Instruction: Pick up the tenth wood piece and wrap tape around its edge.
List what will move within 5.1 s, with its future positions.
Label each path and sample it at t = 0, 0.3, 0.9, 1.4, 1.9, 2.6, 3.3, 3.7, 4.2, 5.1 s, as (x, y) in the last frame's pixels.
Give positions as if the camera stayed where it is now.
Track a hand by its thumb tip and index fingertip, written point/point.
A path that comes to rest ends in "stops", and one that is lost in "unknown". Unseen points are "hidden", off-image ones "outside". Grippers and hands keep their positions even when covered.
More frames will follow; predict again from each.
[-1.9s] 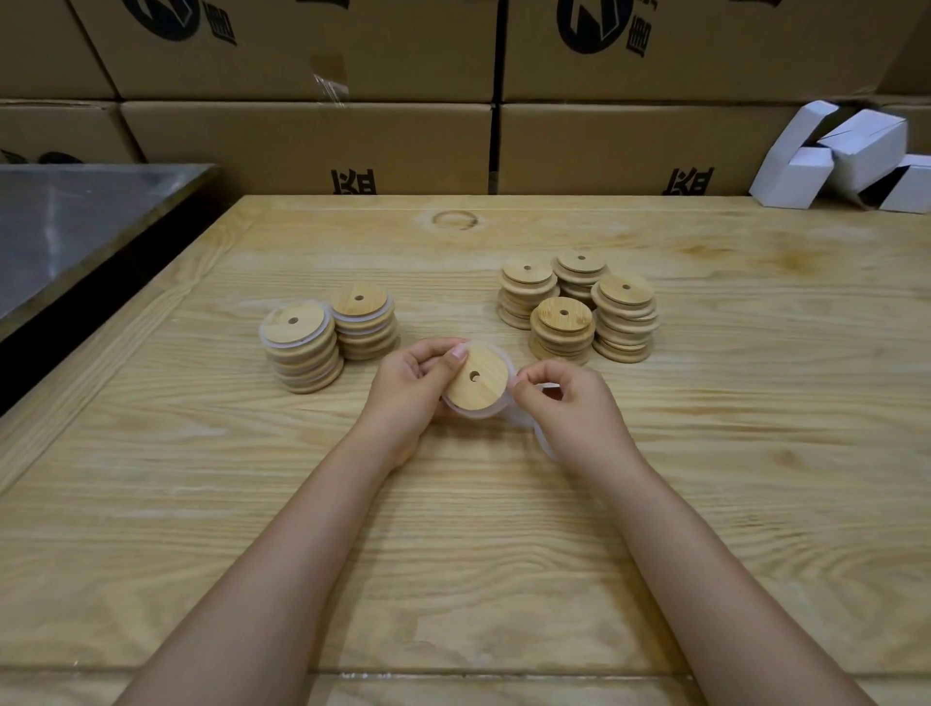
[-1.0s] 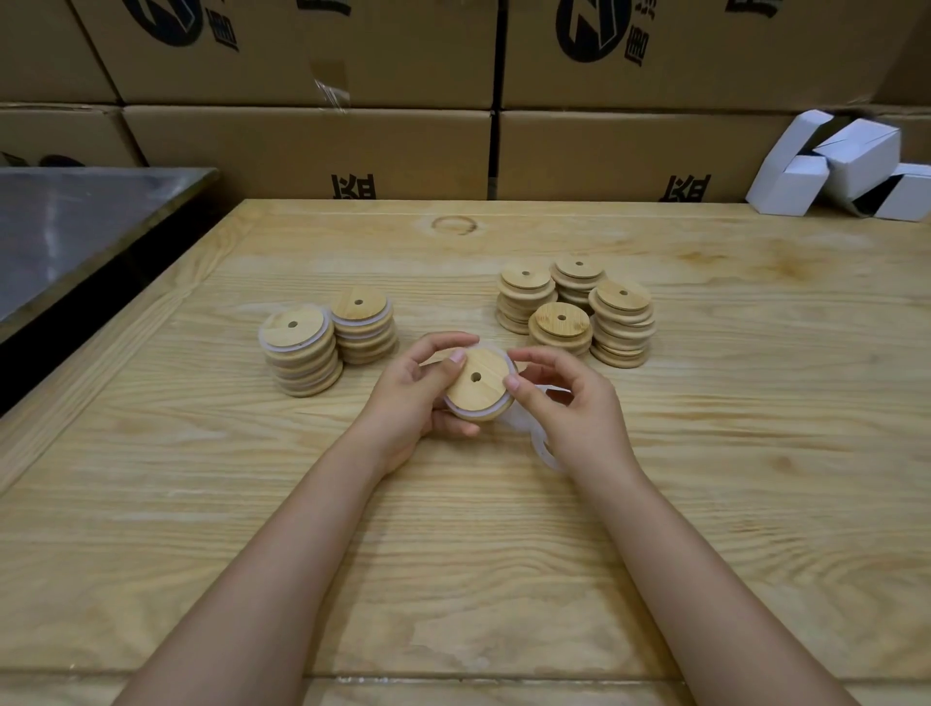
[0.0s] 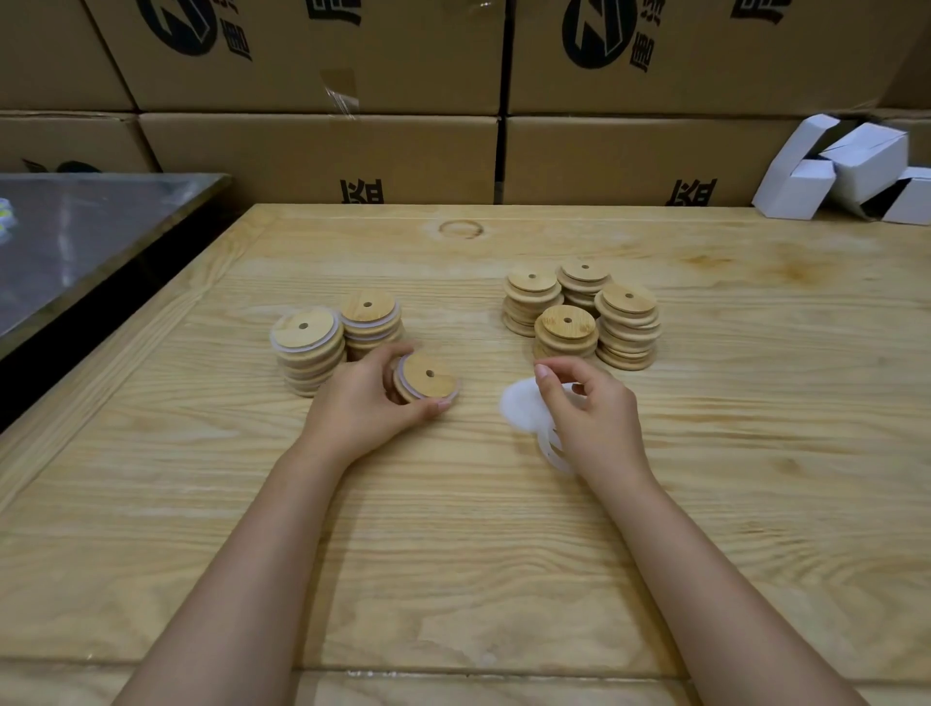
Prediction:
round wooden lid with hole: (428, 377) (424, 386) (390, 377) (370, 372) stops
round wooden lid with dark spots: (566, 325) (566, 325) (566, 325) (562, 335) (558, 348) (491, 360) (492, 376) (499, 384) (517, 391) (514, 394)
translucent white ring: hidden hidden hidden hidden (569, 448) (569, 448) (566, 448) (541, 417) (519, 394) (517, 395)
left hand: (448, 401)/(413, 347) (444, 402)/(402, 359) (409, 379)/(362, 369) (435, 381)/(426, 379) (477, 382)/(482, 381) (481, 358)/(491, 345) (486, 369)/(490, 355) (495, 381)/(500, 344) (516, 376)/(518, 352) (496, 378)/(489, 382)
right hand: (539, 368)/(530, 366) (551, 371)/(548, 362) (543, 380)/(557, 329) (590, 361)/(577, 341) (571, 360)/(565, 362) (524, 375)/(513, 369) (559, 421)/(555, 413) (553, 395)/(560, 399) (539, 374)/(546, 373) (539, 375)/(544, 373)

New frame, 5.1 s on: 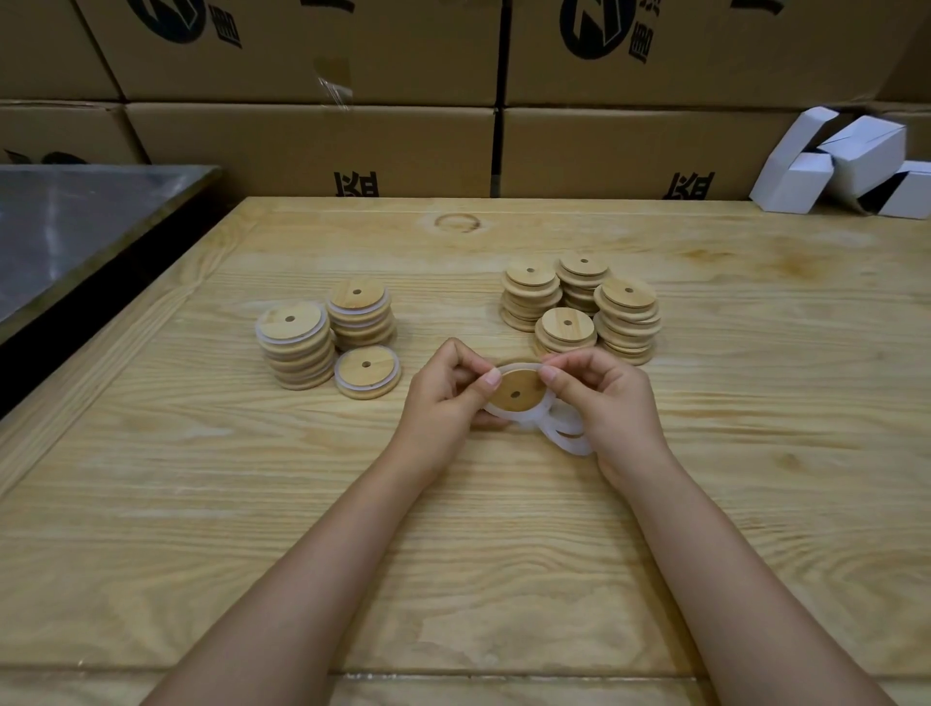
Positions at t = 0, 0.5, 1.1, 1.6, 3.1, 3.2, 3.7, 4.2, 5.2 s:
round wooden lid with dark spots: (515, 390) (513, 388) (501, 371) (502, 370) (508, 403) (504, 398) (494, 387) (511, 405) (506, 398)
translucent white ring: (516, 392) (514, 391) (501, 373) (504, 372) (508, 406) (504, 399) (496, 388) (512, 406) (506, 401)
left hand: (495, 374)/(488, 379) (499, 382)/(495, 348) (477, 375)/(477, 352) (479, 373)/(482, 352) (508, 386)/(517, 351) (503, 381)/(511, 351) (487, 374)/(501, 348) (513, 390)/(515, 366) (499, 385)/(501, 363)
right hand: (539, 370)/(544, 369) (538, 370)/(542, 371) (532, 371)/(540, 374) (533, 372)/(539, 376) (526, 381)/(527, 378) stops

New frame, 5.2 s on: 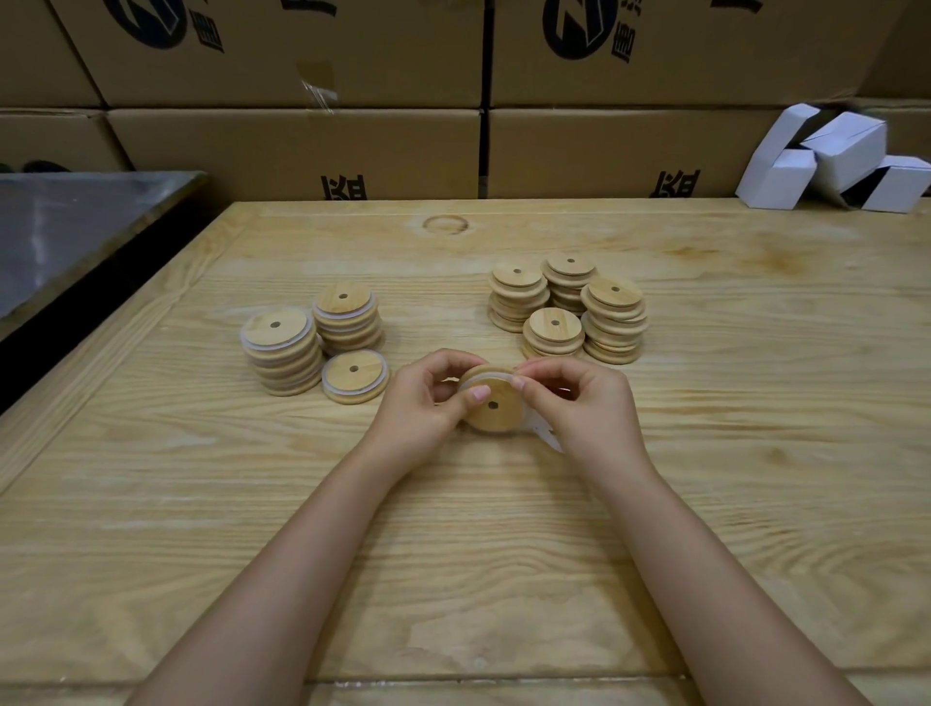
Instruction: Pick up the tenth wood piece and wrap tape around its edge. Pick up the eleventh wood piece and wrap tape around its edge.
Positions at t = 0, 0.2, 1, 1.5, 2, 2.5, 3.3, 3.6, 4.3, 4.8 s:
round wooden lid with dark spots: (493, 400) (484, 388) (487, 390) (474, 377) (456, 359) (357, 361) (353, 364) stops
translucent white ring: (493, 403) (484, 390) (488, 393) (475, 377) (456, 362) (356, 364) (353, 367) stops
left hand: (486, 387)/(488, 365) (472, 379)/(470, 358) (472, 379)/(473, 361) (458, 358)/(471, 351) (488, 382)/(446, 327) (394, 350)/(322, 344) (382, 361)/(328, 358) (384, 357)/(334, 352) (460, 373)/(458, 384) (461, 369)/(460, 378)
right hand: (511, 380)/(514, 377) (509, 383)/(515, 384) (516, 375)/(522, 381) (497, 398)/(498, 342) (505, 382)/(497, 359) (501, 394)/(489, 395) (531, 380)/(524, 373) (529, 372)/(545, 323) (585, 350)/(573, 336) (580, 352)/(566, 339)

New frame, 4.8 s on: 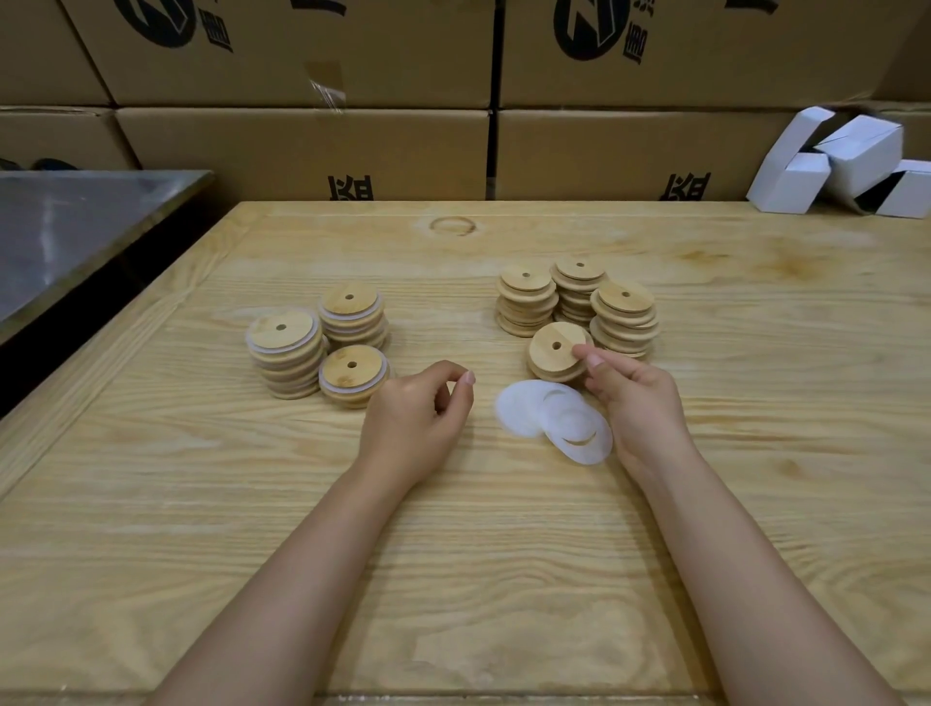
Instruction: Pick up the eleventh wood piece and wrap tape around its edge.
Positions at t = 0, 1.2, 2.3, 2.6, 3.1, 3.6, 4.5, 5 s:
pale round wooden lid with hole: (557, 349) (482, 373) (480, 366) (500, 392) (506, 400) stops
translucent white ring: (579, 434) hidden (524, 396) (506, 397) stops
left hand: (468, 374)/(467, 383) (471, 369)/(465, 351) (470, 362)/(460, 336) (490, 377)/(491, 353) (493, 379)/(488, 379) (488, 382)/(480, 387) (472, 385)/(464, 392) (477, 399)/(468, 383)
right hand: (589, 358)/(576, 345) (524, 380)/(513, 377) (550, 371)/(544, 367) (528, 375)/(528, 371) (531, 374)/(534, 370) (529, 377)/(531, 376) (530, 385)/(529, 384) (527, 385)/(529, 382)

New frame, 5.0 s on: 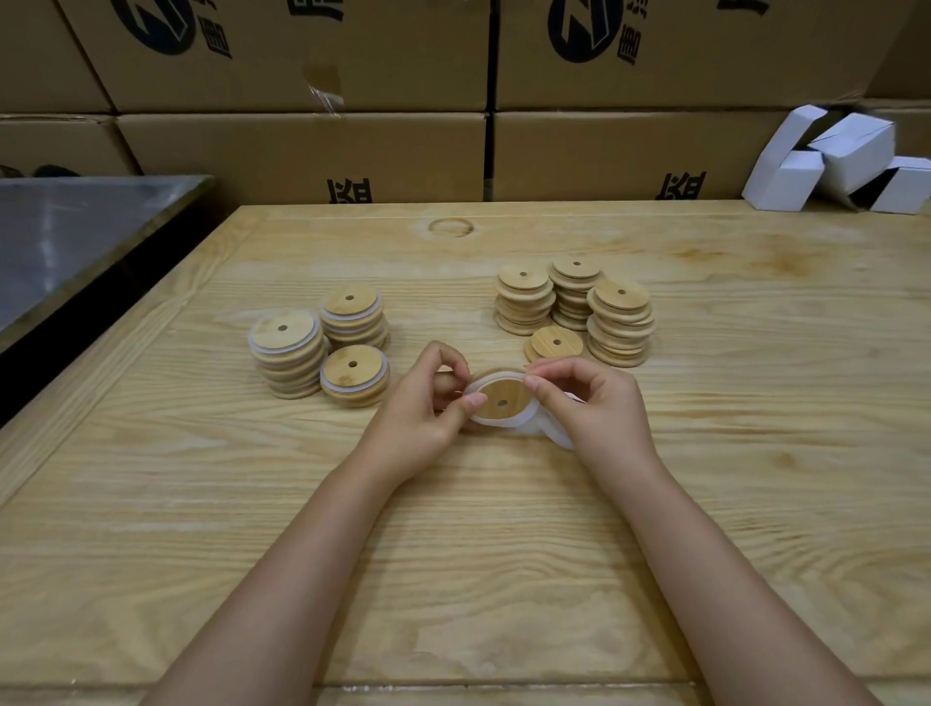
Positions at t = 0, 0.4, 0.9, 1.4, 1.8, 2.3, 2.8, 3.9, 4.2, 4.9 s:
pale round wooden lid with hole: (502, 397) (493, 391) (486, 377) (494, 396) (491, 392) (485, 381) (496, 404) stops
translucent white ring: (502, 399) (493, 394) (488, 378) (494, 397) (491, 393) (487, 383) (494, 404) stops
left hand: (476, 396)/(466, 380) (470, 387)/(479, 371) (459, 372)/(465, 355) (487, 379)/(491, 374) (485, 377)/(482, 366) (469, 366)/(472, 353) (498, 386)/(494, 375) (503, 386)/(502, 368) (494, 383)/(478, 366) (485, 384)/(487, 357)

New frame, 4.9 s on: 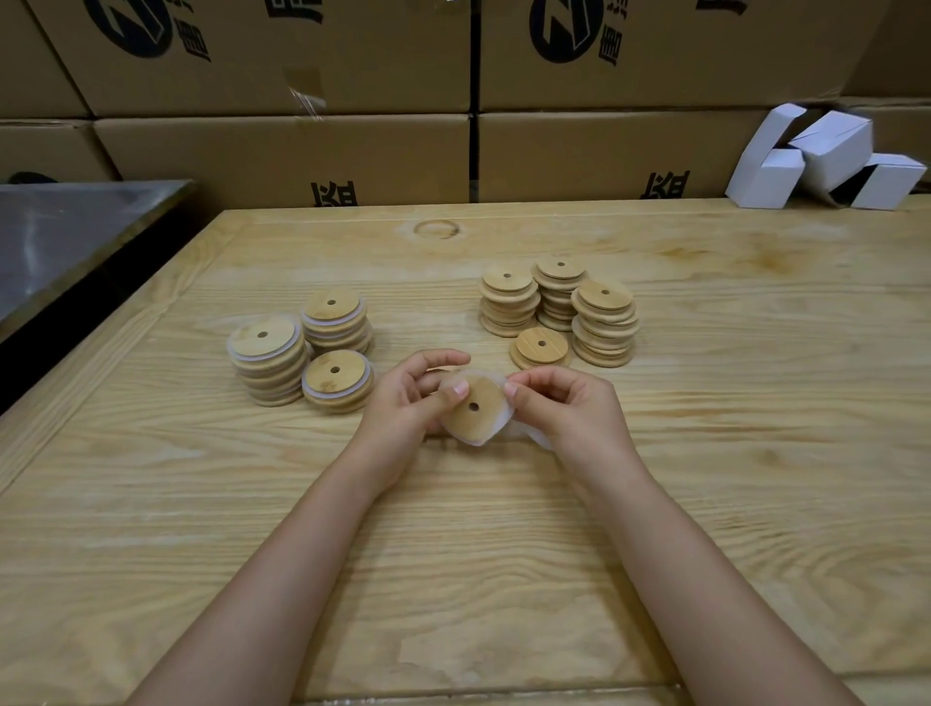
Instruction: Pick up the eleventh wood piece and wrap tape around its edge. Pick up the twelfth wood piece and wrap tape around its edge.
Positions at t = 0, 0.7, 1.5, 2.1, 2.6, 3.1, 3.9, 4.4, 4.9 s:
pale round wooden lid with hole: (474, 405) (480, 402) (477, 400) (470, 392) (473, 391) (465, 376) (343, 363) stops
translucent white ring: (477, 408) (481, 402) (480, 400) (473, 393) (476, 391) (466, 377) (343, 364) stops
left hand: (467, 387)/(470, 360) (464, 385)/(466, 364) (455, 377)/(464, 363) (449, 377)/(456, 356) (453, 373)/(463, 354) (458, 369)/(461, 340) (377, 360)/(302, 349) (366, 363)/(320, 352) (478, 412)/(484, 376)
right hand: (500, 390)/(503, 390) (509, 382)/(509, 386) (506, 377)/(507, 383) (504, 386)/(505, 392) (504, 381)/(507, 385) (480, 400)/(493, 343) (504, 390)/(490, 387) (524, 385)/(510, 379) (521, 379)/(535, 344)

